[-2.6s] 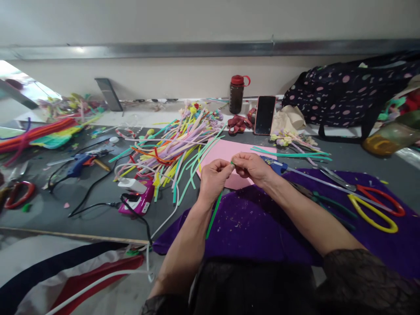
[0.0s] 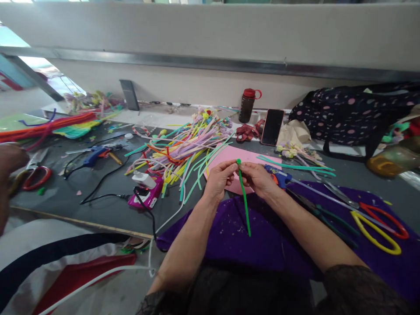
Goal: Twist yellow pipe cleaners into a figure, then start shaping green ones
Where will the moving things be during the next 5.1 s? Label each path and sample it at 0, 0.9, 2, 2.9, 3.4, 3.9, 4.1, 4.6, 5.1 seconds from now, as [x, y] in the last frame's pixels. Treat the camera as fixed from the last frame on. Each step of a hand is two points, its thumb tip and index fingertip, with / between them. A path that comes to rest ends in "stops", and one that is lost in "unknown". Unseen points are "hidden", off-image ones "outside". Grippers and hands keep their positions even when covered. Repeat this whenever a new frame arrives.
dark green pipe cleaner: [245, 197] [234, 204] [223, 210] [232, 210] [231, 213] [232, 214] [232, 212] [238, 211] [249, 193]
left hand: [238, 165]/[239, 162] [242, 169]/[239, 174] [241, 171]/[238, 176] [243, 172]/[240, 177] [248, 180]/[244, 185] [249, 186]/[248, 176] [248, 183]/[245, 172] [251, 184]/[247, 186] [257, 193]/[252, 197]
right hand: [240, 166]/[240, 173] [243, 166]/[241, 167] [243, 167]/[242, 170] [243, 170]/[243, 173] [251, 166]/[249, 168] [272, 154]/[268, 155] [258, 169]/[257, 172] [249, 173]/[249, 176] [265, 161]/[267, 165]

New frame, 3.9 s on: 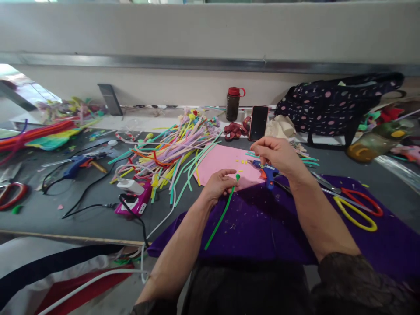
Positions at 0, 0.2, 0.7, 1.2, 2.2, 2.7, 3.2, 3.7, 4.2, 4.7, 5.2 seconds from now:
dark green pipe cleaner: [224, 213] [224, 210] [230, 208] [240, 190] [235, 213] [234, 216] stops
blue hot glue gun: [269, 173] [269, 173] [269, 173] [269, 173] [269, 173] [269, 173] [269, 173] [269, 173] [265, 168] stops
left hand: [238, 183]/[236, 173] [236, 180]/[233, 169] [239, 181]/[236, 183] [245, 189]/[241, 193] [233, 181]/[232, 186] [204, 160]/[203, 158] [201, 158]/[202, 159] [207, 160]/[206, 161] unknown
right hand: [255, 149]/[252, 151] [244, 165]/[244, 169] [236, 170]/[237, 174] [251, 157]/[253, 161] [237, 176]/[239, 181] [237, 177]/[236, 180] [235, 178]/[234, 181] [245, 161]/[244, 160] [254, 161]/[252, 158] [240, 159]/[238, 161] [233, 160]/[234, 161]

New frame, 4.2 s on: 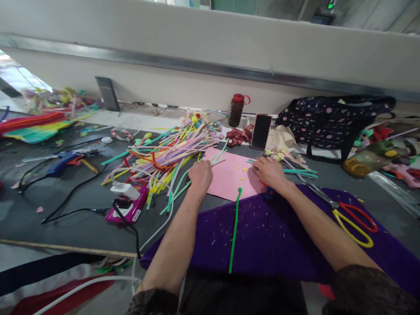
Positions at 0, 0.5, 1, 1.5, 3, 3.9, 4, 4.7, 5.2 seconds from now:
mint green pipe cleaner: [187, 172] [187, 172] [187, 173] [188, 172] [187, 174] [187, 174] [187, 174] [192, 178] [203, 165]
mint green pipe cleaner: [195, 176] [196, 176] [197, 174] [198, 174] [197, 175] [197, 175] [197, 176] [195, 173] [209, 168]
right hand: [257, 169]/[254, 166] [242, 167]/[240, 168] [235, 167]/[235, 168] [243, 174]/[242, 175] [240, 165]/[239, 166] [241, 151]/[239, 152] [242, 150]/[239, 151] [235, 169]/[234, 173] [232, 164]/[230, 166]

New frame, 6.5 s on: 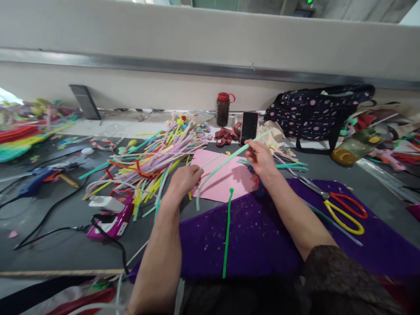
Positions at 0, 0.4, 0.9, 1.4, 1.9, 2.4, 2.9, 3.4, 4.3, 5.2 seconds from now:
mint green pipe cleaner: [220, 166] [225, 181] [222, 183] [217, 213] [222, 204] [221, 196] [210, 183] [197, 202] [201, 177] [208, 169]
mint green pipe cleaner: [230, 157] [222, 172] [220, 174] [216, 175] [215, 167] [187, 173] [178, 184] stops
left hand: [202, 171]/[201, 179] [198, 171]/[197, 166] [190, 166]/[188, 162] [220, 166]/[227, 178] [216, 173]/[218, 178] [193, 173]/[191, 176] [221, 167]/[230, 180] [221, 173]/[226, 177] [216, 178]/[211, 172] [222, 171]/[219, 156]
right hand: [249, 142]/[247, 144] [245, 145]/[244, 147] [244, 145]/[243, 148] [228, 155]/[229, 158] [235, 152]/[235, 154] [239, 148]/[238, 148] [241, 146]/[240, 145] [234, 150]/[228, 158] [231, 157]/[229, 158] [237, 154]/[235, 155]

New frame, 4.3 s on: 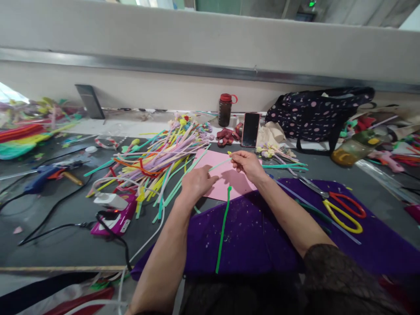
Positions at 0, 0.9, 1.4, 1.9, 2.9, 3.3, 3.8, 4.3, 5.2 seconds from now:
mint green pipe cleaner: [203, 175] [211, 167] [194, 174] [199, 176] [194, 184] [198, 185] [168, 184] [212, 222] [205, 224]
scissors with red and yellow handles: [329, 199] [329, 199] [333, 198] [314, 189] [260, 162] [252, 175] [248, 178] [246, 180] [245, 182]
left hand: [218, 177]/[213, 171] [225, 169]/[222, 155] [216, 164]/[216, 161] [220, 167]/[220, 163] [216, 164]/[216, 166] [214, 163]/[215, 164] [167, 154]/[172, 152] [223, 166]/[225, 168] [229, 174]/[230, 171]
right hand: [233, 156]/[231, 157] [239, 153]/[237, 154] [333, 197]/[329, 194] unknown

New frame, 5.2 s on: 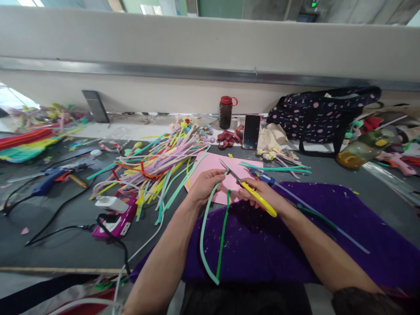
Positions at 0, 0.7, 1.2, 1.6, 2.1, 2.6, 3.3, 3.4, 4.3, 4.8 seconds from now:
mint green pipe cleaner: [203, 229] [217, 232] [221, 230] [225, 228] [228, 228] [224, 226] [224, 228] [224, 226] [223, 223] [226, 226]
scissors with red and yellow handles: [244, 186] [240, 183] [233, 181] [233, 182] [233, 184] [237, 181] [232, 184] [233, 183] [236, 185] [233, 184]
left hand: [228, 177]/[229, 174] [226, 179]/[226, 183] [221, 182]/[220, 188] [220, 184]/[219, 189] [220, 185]/[219, 189] [220, 176]/[220, 181] [223, 179]/[222, 185] [223, 180]/[221, 186] [222, 176]/[219, 181] [223, 180]/[221, 185]
right hand: [240, 192]/[237, 187] [234, 187]/[237, 191] [227, 184]/[235, 191] [226, 184]/[233, 190] [224, 188]/[232, 192] [232, 186]/[237, 189] [226, 188]/[232, 192] [226, 186]/[233, 191] [229, 191]/[234, 193] [226, 188]/[235, 193]

